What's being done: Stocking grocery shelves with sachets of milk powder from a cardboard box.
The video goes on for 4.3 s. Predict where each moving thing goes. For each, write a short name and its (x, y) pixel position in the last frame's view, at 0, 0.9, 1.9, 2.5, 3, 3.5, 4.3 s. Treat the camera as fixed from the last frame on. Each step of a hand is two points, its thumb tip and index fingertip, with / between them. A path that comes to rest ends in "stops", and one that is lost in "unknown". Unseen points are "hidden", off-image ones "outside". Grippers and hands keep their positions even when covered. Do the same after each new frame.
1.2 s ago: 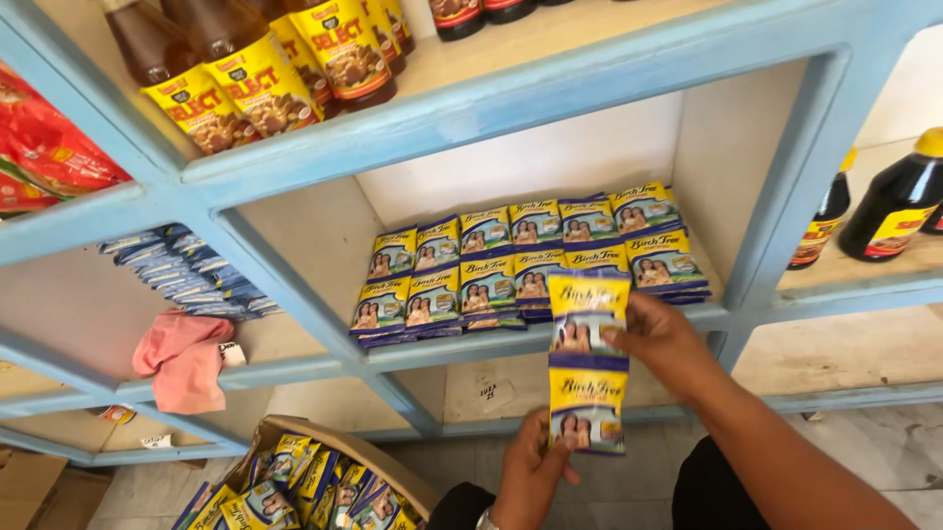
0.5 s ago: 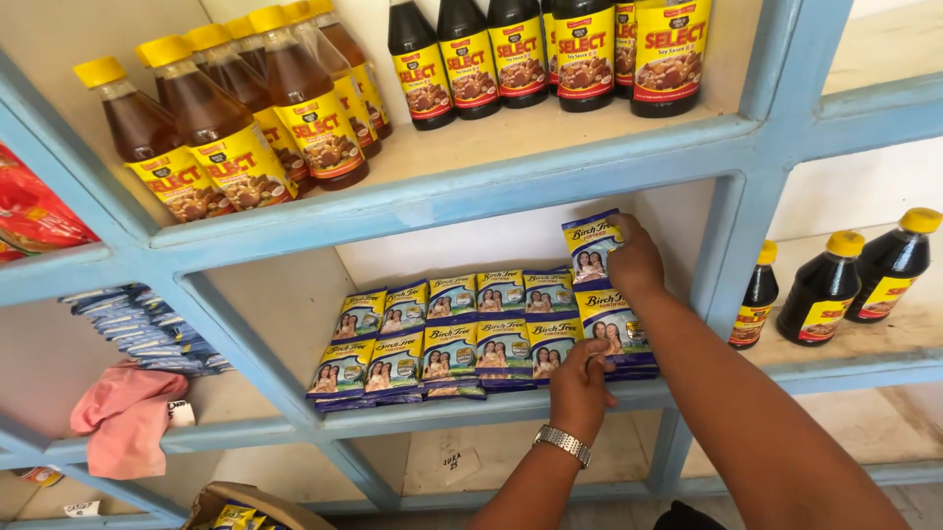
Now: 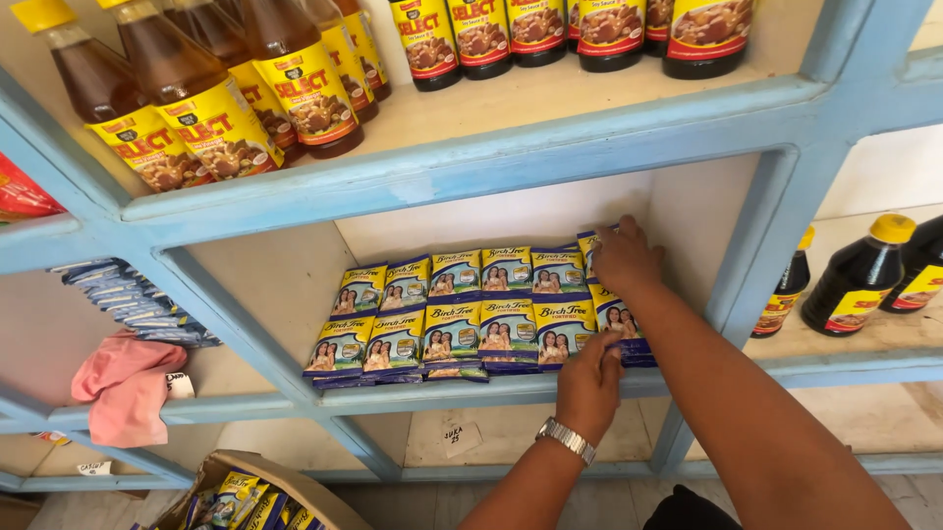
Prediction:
yellow Birch Tree twin sachet strip: (611, 302) hidden hidden hidden hidden hidden (643, 297)
left hand: (614, 351)/(619, 340) outside outside outside outside outside outside/(515, 526)
right hand: (601, 250)/(603, 229) (501, 352)/(504, 324) outside outside outside outside outside

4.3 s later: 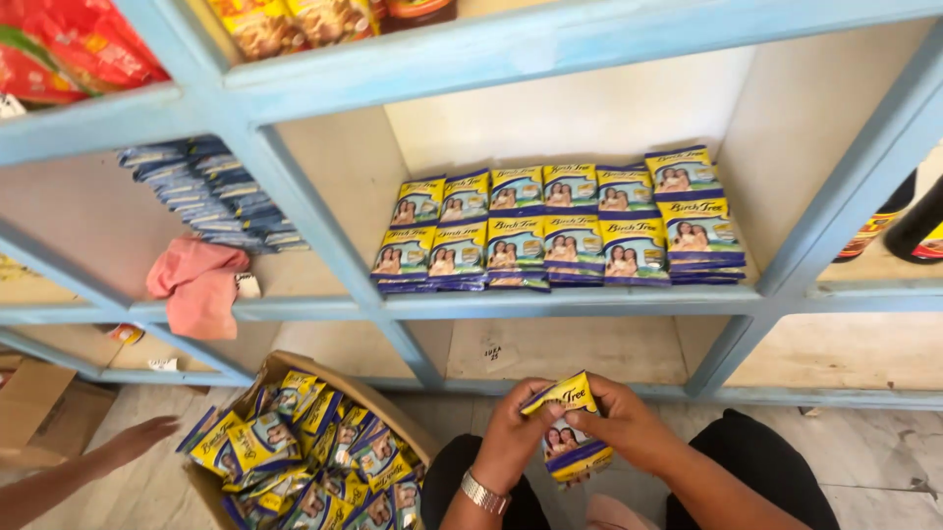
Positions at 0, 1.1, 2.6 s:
yellow Birch Tree twin sachet strip: (570, 427) (600, 411) (638, 331)
left hand: (554, 401)/(555, 393) (574, 393)/(579, 380) (616, 387)/(619, 362)
right hand: (567, 418)/(560, 401) (618, 367)/(613, 383) (666, 301)/(657, 286)

